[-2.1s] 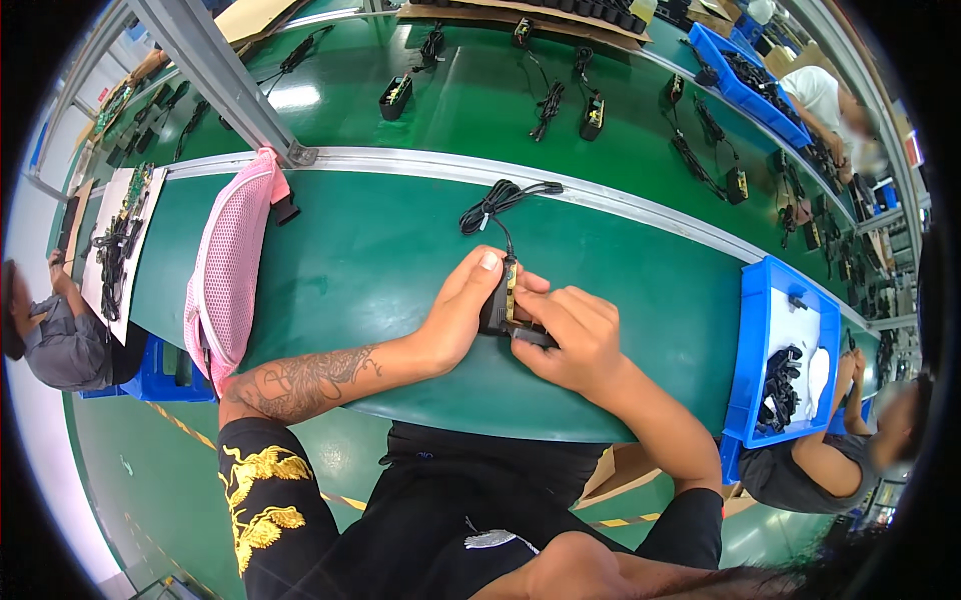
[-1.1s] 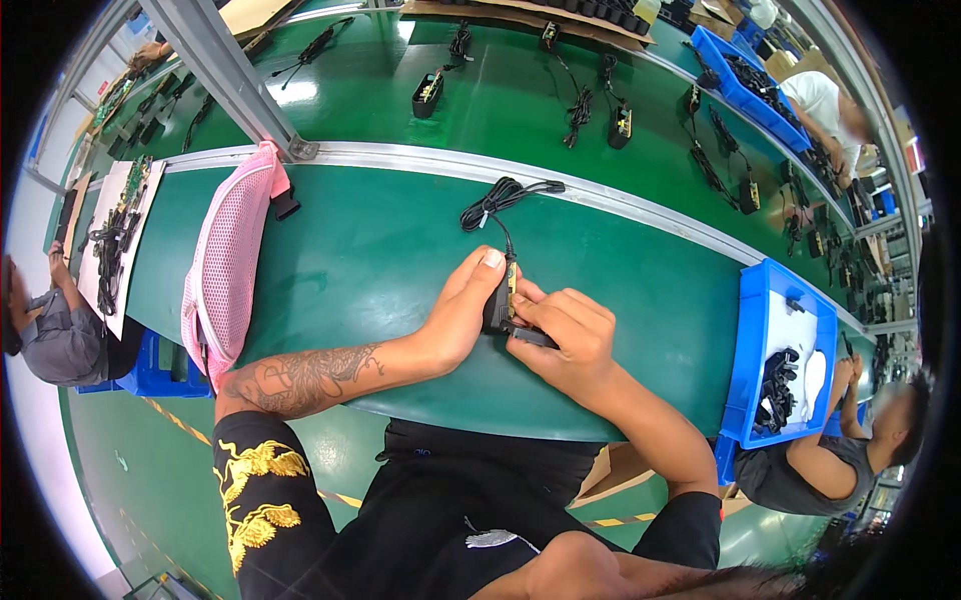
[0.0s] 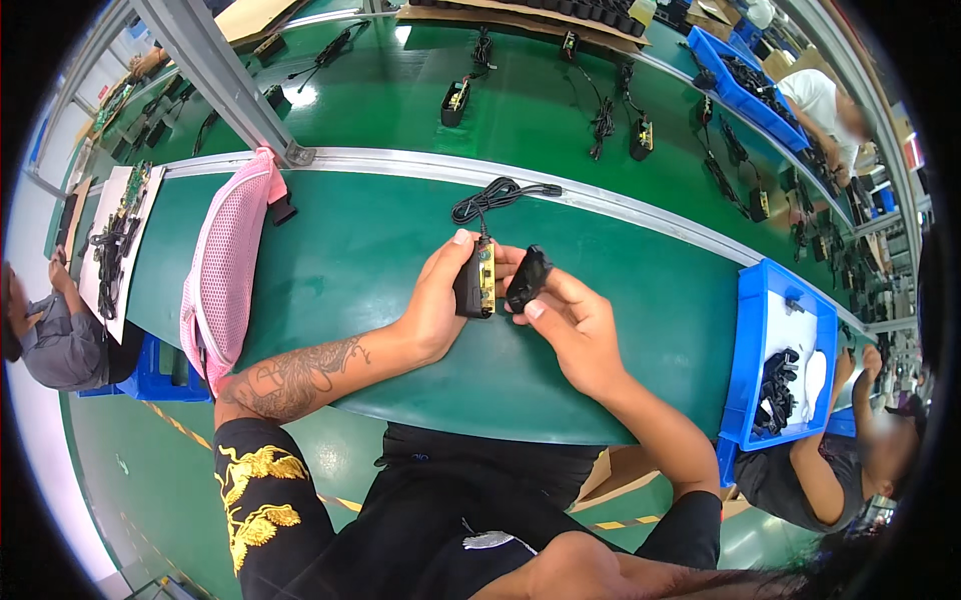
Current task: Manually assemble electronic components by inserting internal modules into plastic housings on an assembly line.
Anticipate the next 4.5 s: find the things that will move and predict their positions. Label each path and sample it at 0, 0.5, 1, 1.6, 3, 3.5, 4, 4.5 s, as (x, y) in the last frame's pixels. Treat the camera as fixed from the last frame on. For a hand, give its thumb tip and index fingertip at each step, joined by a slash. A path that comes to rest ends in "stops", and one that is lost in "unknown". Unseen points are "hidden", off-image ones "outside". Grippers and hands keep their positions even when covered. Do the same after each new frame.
black power adapter with cable: (476, 279) (490, 289) (481, 281) (470, 287) (473, 187) (439, 64) (418, 102) (418, 102)
black plastic adapter cover: (527, 279) (513, 289) (503, 276) (491, 287) hidden hidden hidden hidden
left hand: (463, 225)/(503, 255) (480, 240)/(507, 257) (515, 284)/(505, 266) (506, 293)/(493, 275) (444, 166)/(442, 151) (418, 42)/(409, 43) (368, 70)/(361, 72) (555, 121)/(533, 86)
right hand: (532, 305)/(519, 263) (513, 313)/(508, 277) (501, 322)/(498, 292) (485, 325)/(486, 297) (481, 315)/(496, 250) (446, 319)/(443, 292) (461, 318)/(458, 298) (465, 328)/(460, 308)

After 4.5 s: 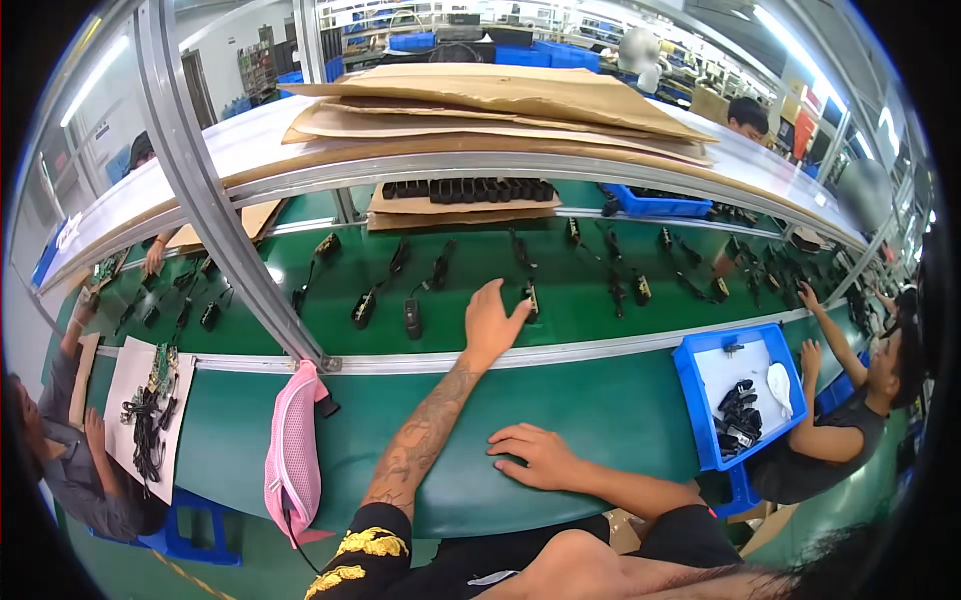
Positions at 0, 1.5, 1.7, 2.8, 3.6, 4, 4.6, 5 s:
black power adapter with cable: (530, 301) (537, 331) (505, 412) (501, 443) (496, 447) stops
left hand: (522, 307)/(501, 284) (547, 340)/(543, 320) (517, 423)/(524, 398) (512, 450)/(517, 444) (503, 449)/(509, 453) (502, 454)/(507, 453) (495, 455)/(496, 438) (495, 452)/(495, 425)
right hand: (502, 465)/(495, 453) (507, 464)/(499, 451) (543, 412)/(549, 382) (526, 442)/(522, 432) (524, 453)/(523, 445) (521, 452)/(520, 446) (516, 453)/(518, 447) (515, 447)/(516, 438)

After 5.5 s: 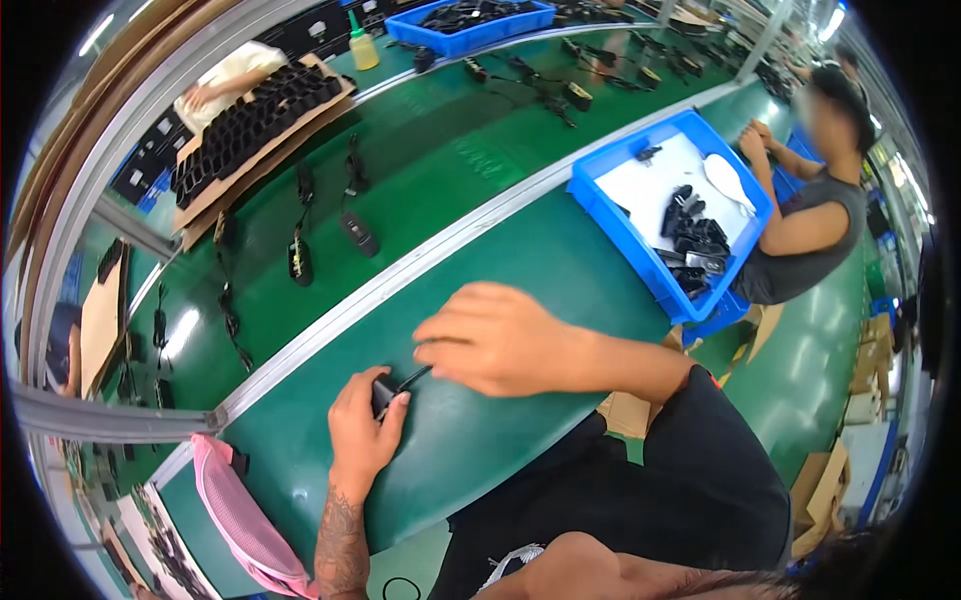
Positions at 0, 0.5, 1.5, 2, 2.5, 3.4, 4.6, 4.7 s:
black power adapter with cable: (386, 396) (363, 387) (324, 383) (336, 392) (361, 405) (339, 400) stops
black plastic adapter cover: hidden (686, 198) (383, 349) (382, 357) (393, 371) (370, 356) (367, 390) (367, 392)
left hand: (407, 397)/(385, 373) (380, 384)/(357, 360) (334, 375)/(319, 358) (343, 388)/(336, 363) (365, 403)/(370, 380) (339, 389)/(337, 366) stops
right hand: (442, 370)/(430, 358) (686, 196)/(679, 187) (375, 330)/(362, 348) (379, 375)/(356, 349) (380, 390)/(369, 374) (377, 382)/(361, 328) (379, 406)/(364, 372) (379, 409)/(364, 373)

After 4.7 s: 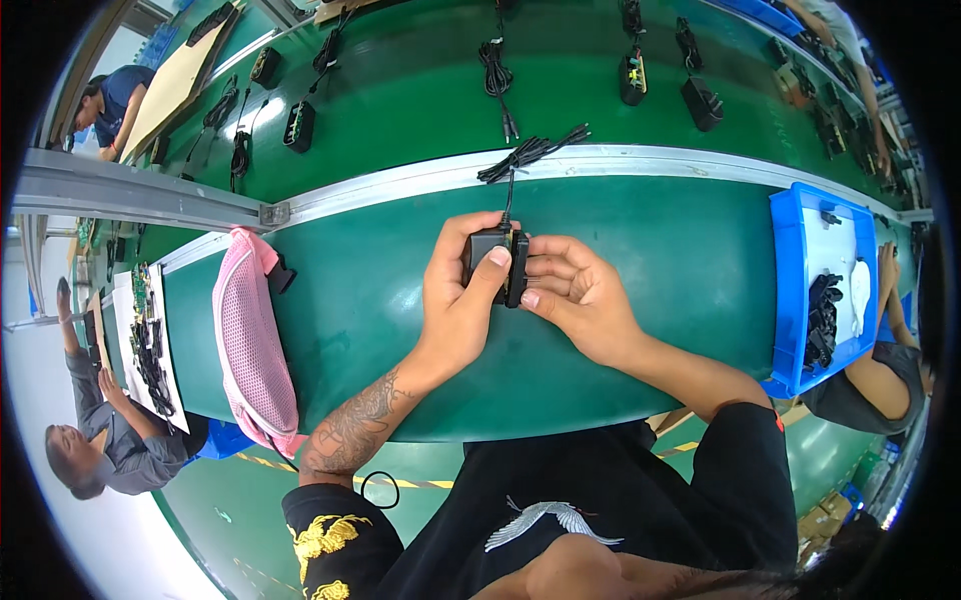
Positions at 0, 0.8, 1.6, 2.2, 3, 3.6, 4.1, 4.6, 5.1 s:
black power adapter with cable: (490, 262) (488, 265) (486, 276) (484, 279) (494, 296) (509, 307) (510, 303) (511, 301) (492, 269)
black plastic adapter cover: (518, 268) (514, 271) (510, 273) (505, 290) (512, 301) (530, 309) (530, 306) (530, 304) (521, 286)
left hand: (503, 250)/(500, 218) (504, 253)/(500, 222) (520, 272)/(491, 242) (514, 284)/(492, 235) (520, 311)/(507, 257) (536, 313)/(527, 276) (533, 323)/(531, 285) (535, 320)/(532, 287) (511, 283)/(502, 238)
right hand: (526, 297)/(524, 245) (524, 294)/(522, 247) (511, 318)/(521, 266) (502, 351)/(511, 270) (502, 365)/(488, 296) (531, 287)/(525, 272) (534, 291)/(532, 288) (534, 293)/(534, 289) (529, 287)/(524, 254)

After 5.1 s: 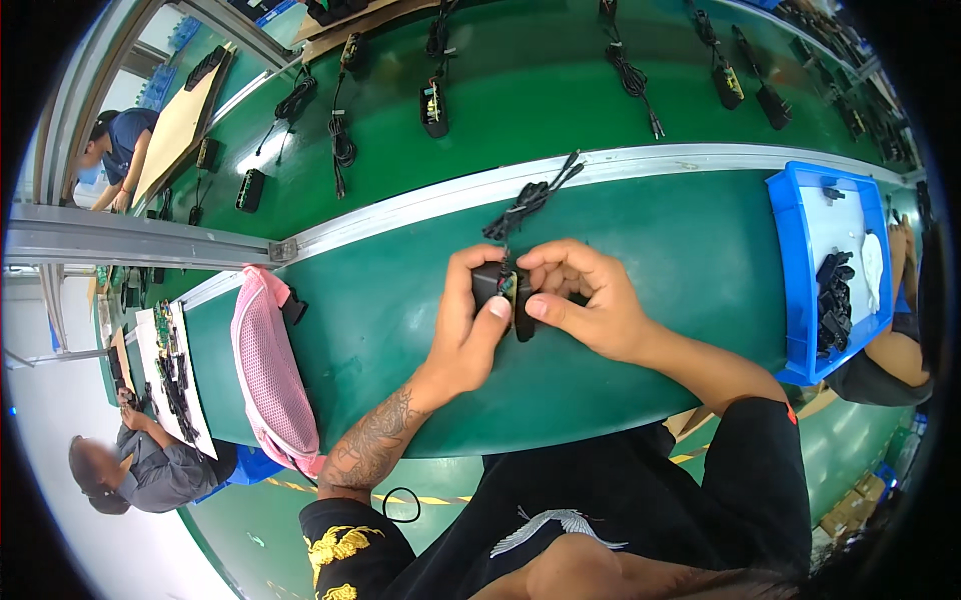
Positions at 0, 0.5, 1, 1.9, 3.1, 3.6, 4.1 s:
black power adapter with cable: (494, 289) (489, 285) (490, 281) (496, 290) (500, 310) (509, 319) (510, 320)
black plastic adapter cover: (524, 304) (524, 294) (520, 279) (523, 287) (517, 319) (527, 326) (529, 327)
left hand: (514, 302)/(502, 258) (503, 283)/(491, 248) (507, 285)/(483, 244) (523, 299)/(490, 255) (496, 301)/(505, 257) (510, 323)/(518, 268) (508, 321)/(520, 265)
right hand: (532, 304)/(525, 273) (529, 301)/(520, 259) (534, 305)/(521, 260) (532, 314)/(519, 275) (516, 368)/(504, 283) (518, 383)/(506, 313) (517, 376)/(508, 305)

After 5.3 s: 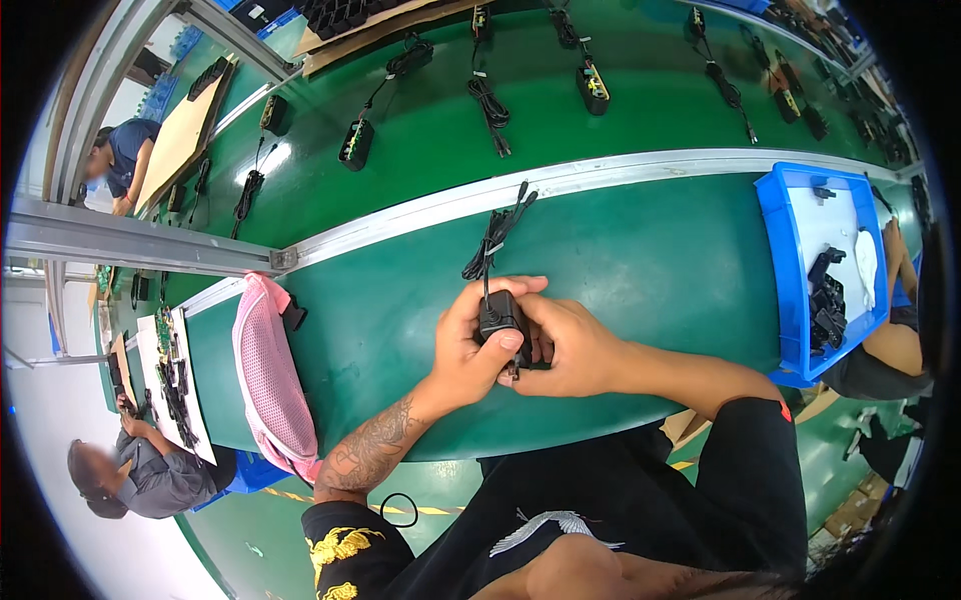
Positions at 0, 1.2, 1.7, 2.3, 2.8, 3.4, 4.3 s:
black power adapter with cable: (500, 321) (467, 308) (471, 302) (476, 303) (472, 303) (471, 314) (516, 330)
black plastic adapter cover: (520, 328) (526, 329) (498, 295) (499, 302) (497, 307) (490, 309) (535, 332)
left hand: (515, 332)/(519, 284) (496, 297)/(484, 271) (472, 278)/(474, 260) (476, 278)/(481, 260) (487, 284)/(479, 265) (519, 302)/(489, 281) (548, 340)/(530, 320)
right hand: (508, 378)/(507, 319) (510, 345)/(500, 285) (515, 315)/(494, 292) (517, 320)/(497, 296) (514, 324)/(499, 299) (510, 339)/(504, 318) (520, 314)/(534, 310)

